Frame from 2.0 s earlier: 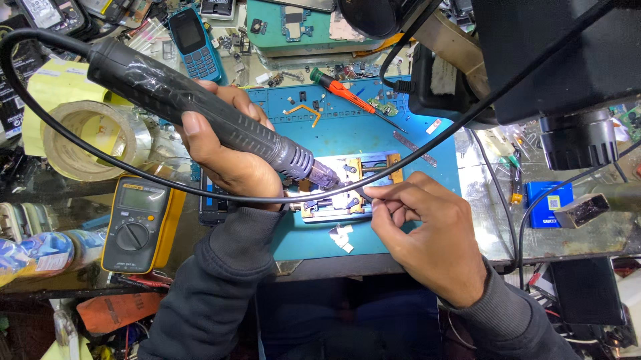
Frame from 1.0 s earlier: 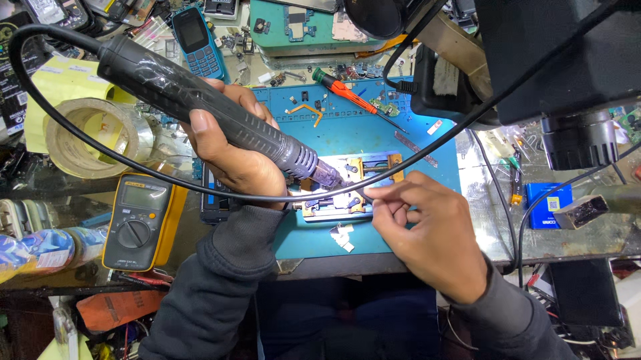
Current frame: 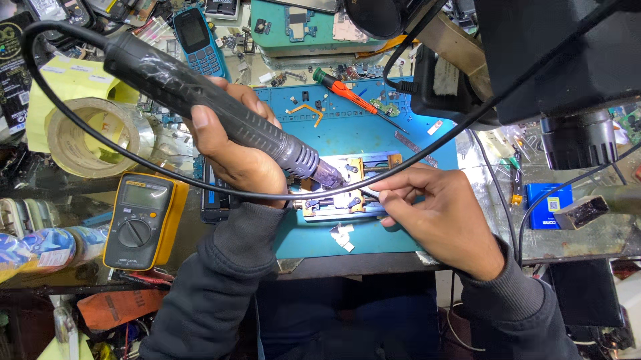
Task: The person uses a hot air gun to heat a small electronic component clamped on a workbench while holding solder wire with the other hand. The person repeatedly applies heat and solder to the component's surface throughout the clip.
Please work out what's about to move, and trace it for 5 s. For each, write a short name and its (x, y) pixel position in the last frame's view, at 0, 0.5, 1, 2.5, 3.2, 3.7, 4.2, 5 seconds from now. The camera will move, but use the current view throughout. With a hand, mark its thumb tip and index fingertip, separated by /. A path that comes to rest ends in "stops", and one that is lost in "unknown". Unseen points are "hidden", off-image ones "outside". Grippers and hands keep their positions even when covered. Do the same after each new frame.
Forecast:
thin metal tweezers: (371, 193) (371, 191) (370, 191) (373, 195) (371, 191) (374, 193) (386, 184) (371, 194)
right hand: (383, 196)/(373, 193) (383, 193)/(374, 191) (383, 191)/(374, 192) (380, 189)/(374, 193) (383, 190)/(372, 189) (381, 192)/(376, 191) (397, 185)/(394, 187) (385, 200)/(373, 192)

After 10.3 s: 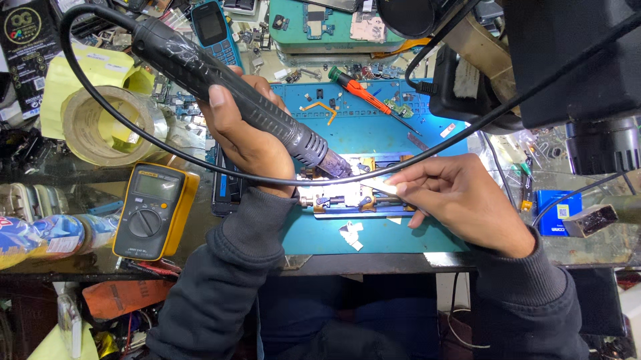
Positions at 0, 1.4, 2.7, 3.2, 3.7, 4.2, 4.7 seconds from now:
black hot air gun: (234, 98) (230, 94) (246, 98) (249, 97) (246, 96) stops
thin metal tweezers: (382, 186) (410, 170) (392, 188) (390, 188) stops
left hand: (218, 94)/(239, 76) (211, 93)/(236, 71) (220, 95)/(251, 74) (225, 94)/(256, 75) (224, 95)/(252, 73) (219, 93)/(248, 71) (222, 91)/(250, 68)
right hand: (396, 191)/(388, 188) (423, 178)/(413, 168) (410, 198)/(393, 186) (409, 199)/(396, 191) (401, 205)/(397, 206) (409, 195)/(389, 189) (405, 188)/(393, 193)

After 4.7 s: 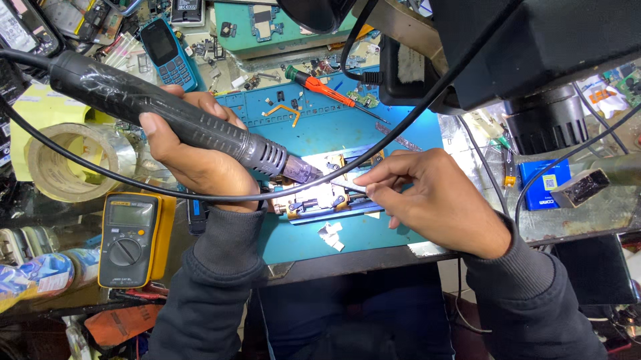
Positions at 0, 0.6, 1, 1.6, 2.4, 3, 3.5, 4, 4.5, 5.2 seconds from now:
black hot air gun: (179, 118) (181, 118) (183, 119) (169, 121) (174, 122) (161, 121) (154, 124) (159, 119) (176, 117) (170, 116)
thin metal tweezers: (353, 186) (351, 185) (352, 185) (352, 185) (357, 184) (361, 161) (374, 122) (364, 113) (366, 179) (341, 187)
left hand: (149, 122)/(183, 91) (152, 122)/(189, 91) (154, 122)/(190, 94) (143, 126)/(176, 93) (148, 125)/(183, 93) (132, 124)/(171, 94) (122, 126)/(164, 94) (128, 124)/(167, 92) (145, 121)/(183, 92) (151, 122)/(186, 92)
right hand: (370, 187)/(360, 193) (368, 185)/(358, 191) (370, 187)/(356, 189) (367, 187)/(355, 188) (379, 185)/(361, 184) (377, 177)/(380, 171) (366, 219)/(366, 137) (371, 200)/(360, 131) (390, 195)/(376, 189) (363, 201)/(356, 199)

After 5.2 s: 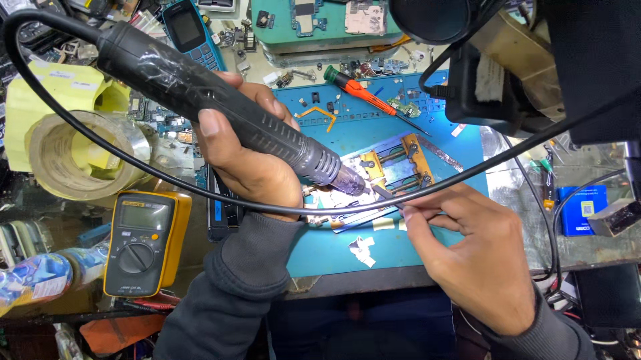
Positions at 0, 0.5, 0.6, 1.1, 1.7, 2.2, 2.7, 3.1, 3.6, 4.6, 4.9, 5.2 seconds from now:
black hot air gun: (225, 111) (226, 112) (227, 111) (232, 116) (228, 115) (227, 119) (228, 117) (227, 117) (231, 117) (240, 124) (255, 127) (256, 126)
thin metal tweezers: (389, 198) (389, 196) (389, 196) (390, 199) (400, 201) (397, 198) (395, 201) (395, 200) (392, 199) (406, 206) (401, 201) (407, 198)
left hand: (211, 117)/(240, 85) (214, 118)/(242, 86) (213, 118)/(242, 86) (215, 123)/(242, 91) (206, 123)/(238, 89) (208, 126)/(237, 92) (206, 128)/(236, 91) (204, 129)/(234, 91) (216, 129)/(232, 88) (201, 122)/(227, 82) (219, 125)/(231, 81) (218, 125)/(234, 84)
right hand: (413, 215)/(405, 212) (412, 214)/(405, 213) (412, 214)/(404, 216) (413, 221)/(409, 230) (416, 213)/(411, 220) (418, 215)/(410, 218) (412, 223)/(413, 228) (415, 226)/(405, 219) (420, 223)/(421, 244) (418, 225)/(435, 244) (416, 223)/(414, 225) (419, 221)/(430, 235)

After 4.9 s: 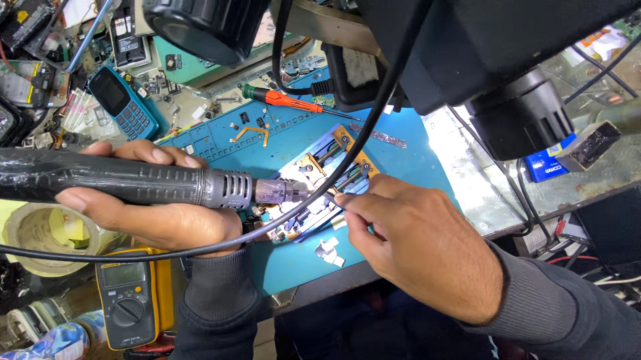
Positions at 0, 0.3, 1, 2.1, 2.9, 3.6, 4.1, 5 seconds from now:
black hot air gun: (138, 182) (139, 181) (137, 177) (137, 177) (134, 176) (130, 176) (132, 176) (118, 175)
right hand: (352, 218)/(353, 219) (352, 215)/(367, 226) (355, 205)/(347, 217) (349, 201)/(340, 207) (346, 214)/(379, 233) (345, 205)/(338, 207) (349, 201)/(338, 203) (351, 213)/(362, 226)

